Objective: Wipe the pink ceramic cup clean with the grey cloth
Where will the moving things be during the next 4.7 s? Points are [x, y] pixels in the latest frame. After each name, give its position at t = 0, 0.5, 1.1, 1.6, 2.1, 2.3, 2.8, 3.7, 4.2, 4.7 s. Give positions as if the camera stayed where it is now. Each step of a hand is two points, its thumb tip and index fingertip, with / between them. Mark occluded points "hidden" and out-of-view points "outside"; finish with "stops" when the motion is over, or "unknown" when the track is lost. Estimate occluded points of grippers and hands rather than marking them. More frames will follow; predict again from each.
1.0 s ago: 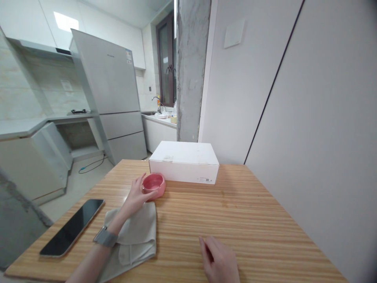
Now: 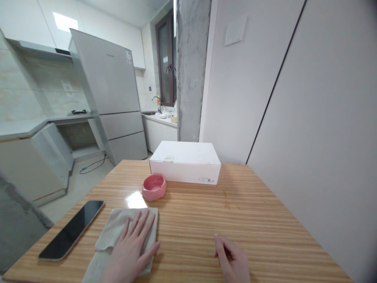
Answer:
pink ceramic cup: [154, 187] [156, 187] [184, 189] stops
grey cloth: [123, 240] [123, 240] [123, 240] [123, 240] [123, 240] [130, 236] [144, 235] [144, 235] [173, 237] [172, 177]
left hand: [154, 240]/[155, 215] [161, 188]/[152, 174] [189, 193]/[181, 174] [187, 198]/[175, 174] [138, 272]/[143, 234] [146, 264]/[150, 233] [156, 264]/[162, 228] [160, 253]/[166, 227] [185, 251]/[192, 229] [173, 177]/[177, 174]

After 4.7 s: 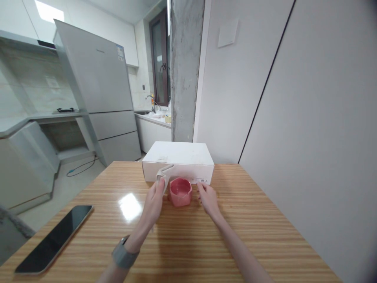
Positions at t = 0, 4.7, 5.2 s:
pink ceramic cup: [180, 192] [182, 203] [178, 206]
grey cloth: [163, 179] [195, 196] [194, 203]
left hand: [165, 179]/[170, 175] [178, 191]/[183, 188] [180, 191]/[185, 190]

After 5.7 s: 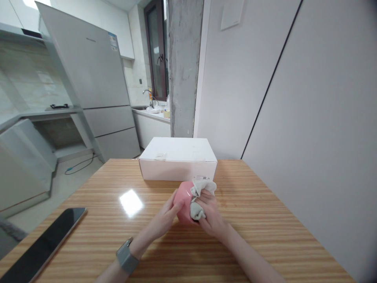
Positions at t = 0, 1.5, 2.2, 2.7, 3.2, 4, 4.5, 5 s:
pink ceramic cup: [185, 202] [176, 212] [184, 205] [188, 200] [179, 210] [185, 205] [184, 203] [185, 201]
grey cloth: [201, 197] [193, 211] [201, 204] [203, 195] [195, 209] [201, 200] [199, 201] [203, 200]
left hand: [184, 198]/[188, 188] [182, 192]/[186, 188] [185, 194]/[190, 191] [184, 195]/[190, 188] [183, 193]/[187, 188] [181, 193]/[185, 197] [184, 193]/[189, 191] [191, 208]/[187, 197]
right hand: [195, 212]/[193, 215] [184, 233]/[181, 219] [192, 226]/[187, 214] [196, 210]/[191, 208] [187, 229]/[183, 219] [193, 220]/[188, 212] stops

